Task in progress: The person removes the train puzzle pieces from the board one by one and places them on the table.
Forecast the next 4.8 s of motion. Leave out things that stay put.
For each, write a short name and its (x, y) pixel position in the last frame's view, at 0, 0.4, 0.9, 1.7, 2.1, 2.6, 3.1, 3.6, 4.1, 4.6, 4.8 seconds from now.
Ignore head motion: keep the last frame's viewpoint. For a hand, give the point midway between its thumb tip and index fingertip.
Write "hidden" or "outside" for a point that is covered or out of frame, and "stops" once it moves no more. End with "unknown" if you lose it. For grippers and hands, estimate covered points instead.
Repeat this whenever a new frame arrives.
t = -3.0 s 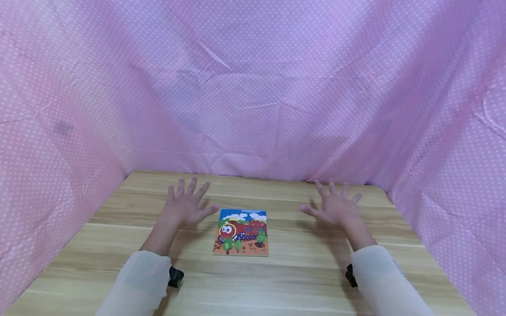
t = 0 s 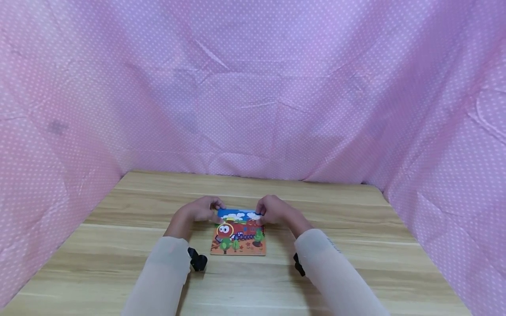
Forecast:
puzzle piece with white cloud and red train car: (255, 218) (255, 218) (255, 218) (254, 218) (254, 217) (253, 217) (253, 214) (263, 208) (276, 206) (292, 203) (299, 203)
right hand: (254, 221) (255, 220) (254, 220) (255, 219) (255, 218) (253, 218) (254, 211) (266, 204) (279, 201) (296, 198) (303, 198)

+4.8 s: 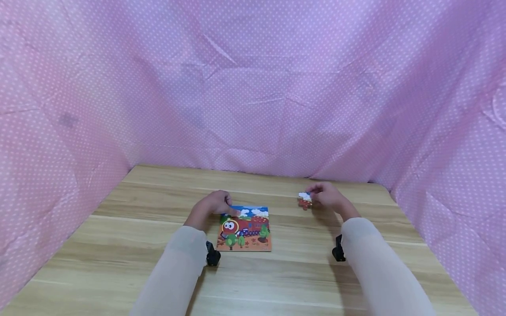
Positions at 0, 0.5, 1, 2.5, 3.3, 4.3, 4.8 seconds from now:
puzzle piece with white cloud and red train car: (304, 200) (320, 200) (332, 204) (335, 208) stops
right hand: (309, 196) (324, 196) (336, 200) (331, 199) (300, 192) (265, 201) (252, 212)

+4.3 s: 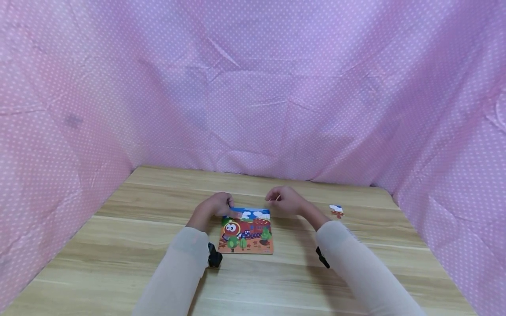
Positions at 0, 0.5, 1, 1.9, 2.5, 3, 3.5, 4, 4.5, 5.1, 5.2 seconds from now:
right hand: (267, 203) (254, 214) (249, 216) (247, 219) (247, 217) stops

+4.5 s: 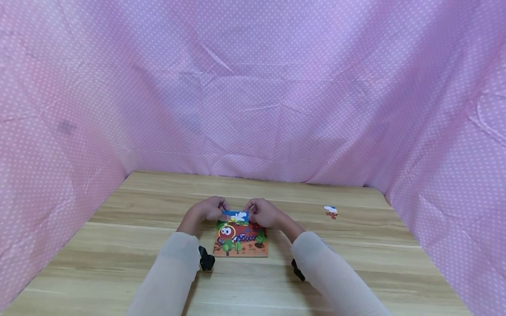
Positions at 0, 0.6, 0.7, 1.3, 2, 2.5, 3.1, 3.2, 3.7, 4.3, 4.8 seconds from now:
puzzle piece with blue sky and white clouds: (240, 216) (240, 217) (240, 217) (246, 213) (291, 197) (309, 203) (312, 207) stops
right hand: (245, 217) (245, 217) (244, 217) (252, 211) (297, 195) (316, 201) (319, 207) (319, 207) (319, 208) (311, 202) (292, 200)

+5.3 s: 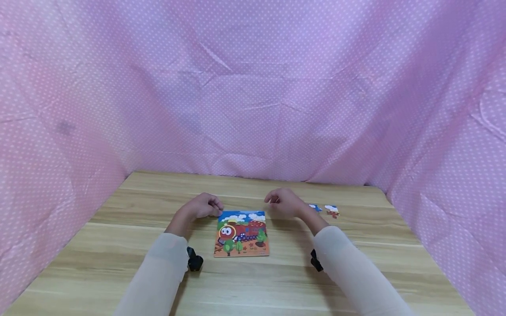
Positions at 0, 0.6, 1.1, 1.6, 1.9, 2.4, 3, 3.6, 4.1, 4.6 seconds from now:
right hand: (267, 206) (246, 214) (234, 219) (229, 222) stops

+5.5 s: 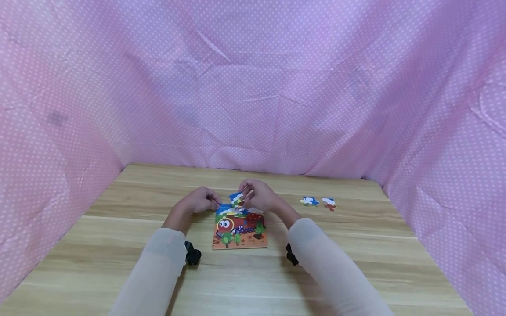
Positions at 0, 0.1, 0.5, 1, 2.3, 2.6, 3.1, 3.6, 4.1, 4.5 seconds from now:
corner puzzle piece with sky and green hill: (237, 200) (241, 198) (264, 192) (289, 191) (289, 199) stops
right hand: (239, 201) (244, 199) (266, 192) (291, 190) (292, 199) (291, 200) (290, 202) (281, 201) (266, 209) (252, 223)

